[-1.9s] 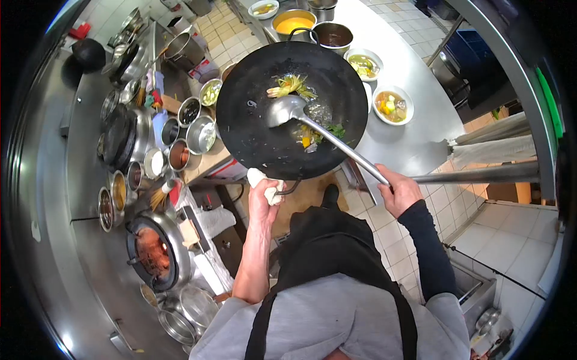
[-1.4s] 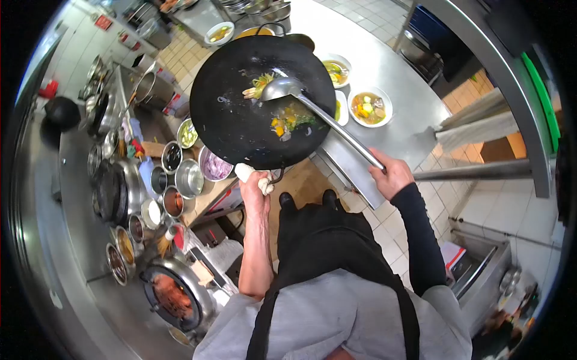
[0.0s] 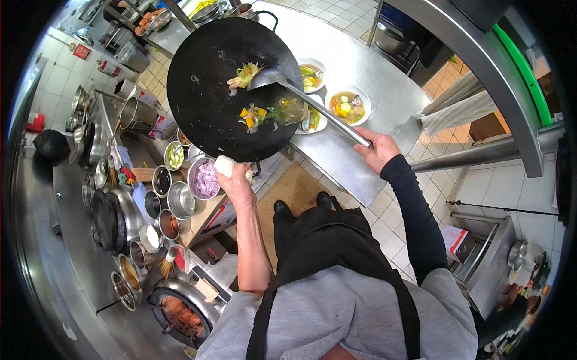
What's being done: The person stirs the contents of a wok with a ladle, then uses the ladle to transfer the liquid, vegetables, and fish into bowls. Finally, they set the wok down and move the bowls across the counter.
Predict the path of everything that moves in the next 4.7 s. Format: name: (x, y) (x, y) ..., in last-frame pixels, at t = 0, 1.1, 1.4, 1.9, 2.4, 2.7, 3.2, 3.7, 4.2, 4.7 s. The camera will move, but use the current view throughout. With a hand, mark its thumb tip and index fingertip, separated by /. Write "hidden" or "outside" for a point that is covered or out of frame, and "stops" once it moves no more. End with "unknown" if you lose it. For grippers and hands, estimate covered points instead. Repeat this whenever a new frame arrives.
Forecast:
black wok: (235, 90) (236, 98) (231, 102) (228, 97) (235, 92) (225, 92) (208, 92) (202, 84) (214, 72) (242, 71)
long steel ladle: (312, 103) (315, 131) (330, 127) (342, 132) (330, 142) (346, 143) (371, 114) (317, 110) (263, 102) (276, 75)
knotted herb bundle with ginger: (243, 76) (256, 87) (250, 92) (246, 85) (257, 84) (249, 87) (232, 83) (225, 79) (235, 78) (223, 74)
left hand: (244, 164)/(236, 157) (235, 164)/(231, 162) (231, 168)/(230, 167) (237, 162)/(230, 159) (231, 160)/(229, 159) (220, 158)/(219, 157) (196, 154)/(196, 155) (188, 142)/(189, 143) (198, 118)/(197, 119) (203, 127)/(203, 126)
right hand: (359, 147)/(358, 130) (372, 165)/(364, 147) (382, 177)/(376, 155) (385, 184)/(383, 162) (371, 190)/(367, 169) (385, 192)/(384, 172) (369, 197)/(377, 181) (328, 189)/(335, 172) (279, 146)/(274, 144) (278, 137)/(293, 124)

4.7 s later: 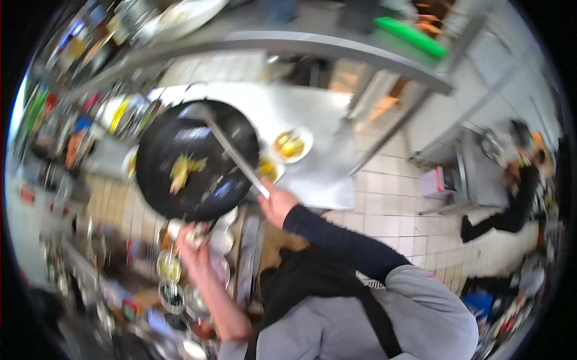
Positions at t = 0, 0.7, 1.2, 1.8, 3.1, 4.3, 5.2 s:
black wok: (197, 160) (202, 151) (197, 151) (194, 157) (182, 168) (183, 170) (191, 159)
long steel ladle: (230, 150) (259, 179) (250, 177) (262, 162) (254, 180) (275, 181) (293, 181)
knotted herb bundle with ginger: (183, 171) (198, 166) (193, 170) (195, 168) (193, 178) (190, 157) (221, 157)
left hand: (190, 225)/(189, 225) (191, 214)/(192, 213) (189, 214)/(188, 214) (188, 220)/(188, 221) (186, 226)/(185, 224) (193, 227)/(191, 223) (198, 221)/(191, 217)
right hand: (260, 199)/(265, 182) (311, 218)/(305, 198) (301, 211)/(295, 192) (307, 209)/(303, 190) (309, 224)/(305, 206) (330, 208)/(321, 192) (349, 208)/(341, 192)

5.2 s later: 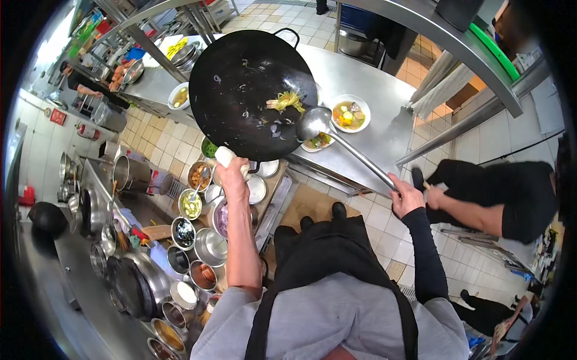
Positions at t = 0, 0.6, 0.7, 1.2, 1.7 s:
long steel ladle: (348, 148) (317, 145) (324, 150) (354, 144) (363, 133)
knotted herb bundle with ginger: (286, 102) (292, 100) (289, 99) (284, 103) (298, 103)
left hand: (243, 159)/(236, 153) (238, 159)/(233, 152) (238, 157)/(233, 154) (238, 159)/(233, 155) (260, 167)/(252, 165)
right hand: (393, 192)/(391, 173) (363, 194)/(362, 174) (369, 197)/(367, 178) (395, 195)/(394, 175) (407, 176)/(404, 158)

